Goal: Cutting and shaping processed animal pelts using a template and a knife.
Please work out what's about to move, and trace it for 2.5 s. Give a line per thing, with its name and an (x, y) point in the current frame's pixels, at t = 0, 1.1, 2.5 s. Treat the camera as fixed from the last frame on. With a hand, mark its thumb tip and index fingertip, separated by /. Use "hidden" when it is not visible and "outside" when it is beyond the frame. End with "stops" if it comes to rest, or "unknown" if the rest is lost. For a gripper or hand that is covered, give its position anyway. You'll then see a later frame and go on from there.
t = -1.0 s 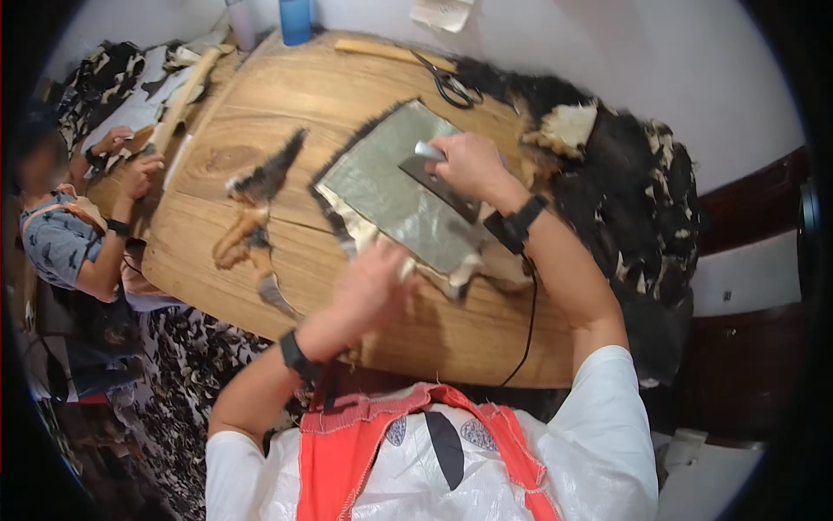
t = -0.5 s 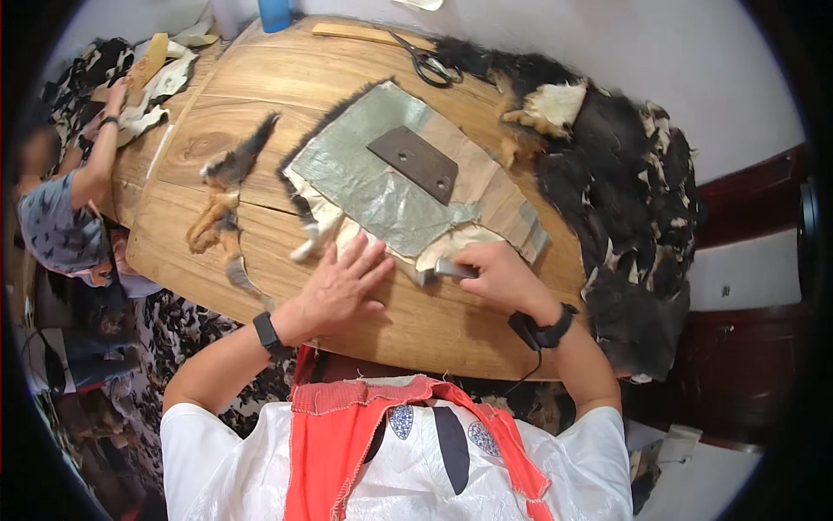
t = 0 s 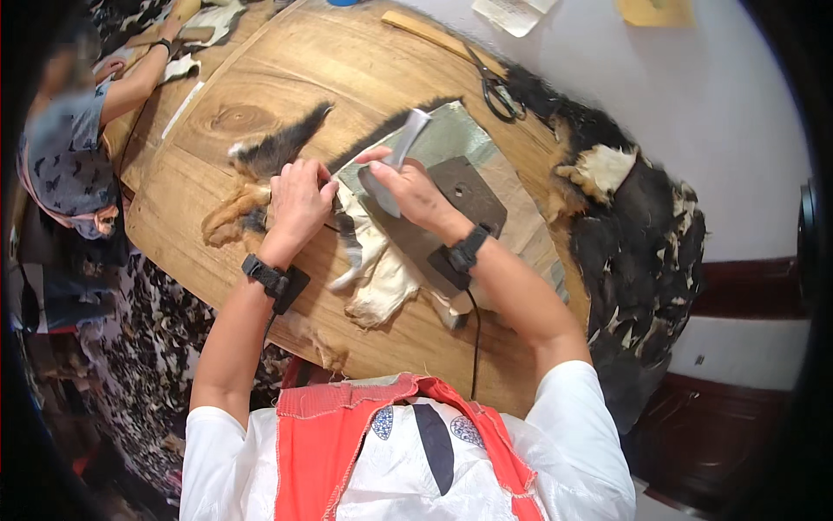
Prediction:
metal pelt knife: (394, 163) (473, 184) (498, 207)
dark metal weight plate: (463, 198) (388, 226) hidden
black, tan and white pelt: (377, 260) (386, 277) (432, 210)
left hand: (328, 181)/(318, 182) (373, 217)/(384, 202) (430, 171)/(431, 182)
right hand: (376, 164)/(363, 170) (461, 192)/(445, 172) (479, 211)/(475, 215)

